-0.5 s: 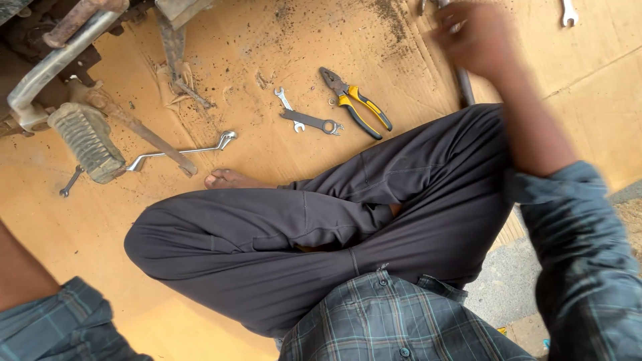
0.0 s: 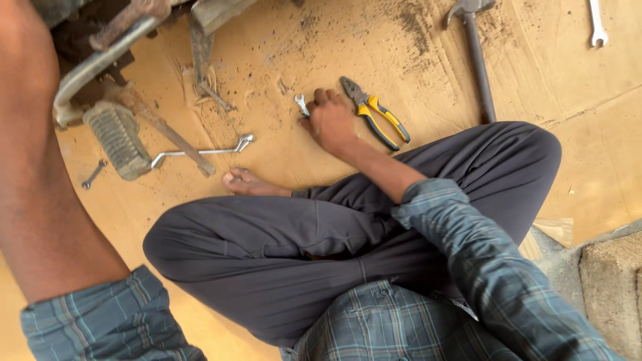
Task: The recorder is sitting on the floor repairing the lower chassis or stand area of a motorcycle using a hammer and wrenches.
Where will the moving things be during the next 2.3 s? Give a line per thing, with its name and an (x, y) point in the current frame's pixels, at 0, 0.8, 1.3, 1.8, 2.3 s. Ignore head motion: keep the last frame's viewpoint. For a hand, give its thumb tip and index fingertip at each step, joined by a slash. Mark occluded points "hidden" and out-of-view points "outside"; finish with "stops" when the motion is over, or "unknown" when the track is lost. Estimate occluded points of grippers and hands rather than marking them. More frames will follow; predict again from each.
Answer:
small silver open-end wrench: (306, 112) (306, 112) (293, 106) (287, 103) (295, 105)
flat dark gray spanner: (330, 110) (333, 87) (331, 94) stops
yellow and black pliers: (371, 110) (371, 110) (371, 110) (351, 93) (351, 76)
right hand: (301, 123)/(311, 112) (330, 77)/(340, 65) (343, 61)/(346, 61) (346, 107)/(376, 79) (365, 84)/(382, 64)

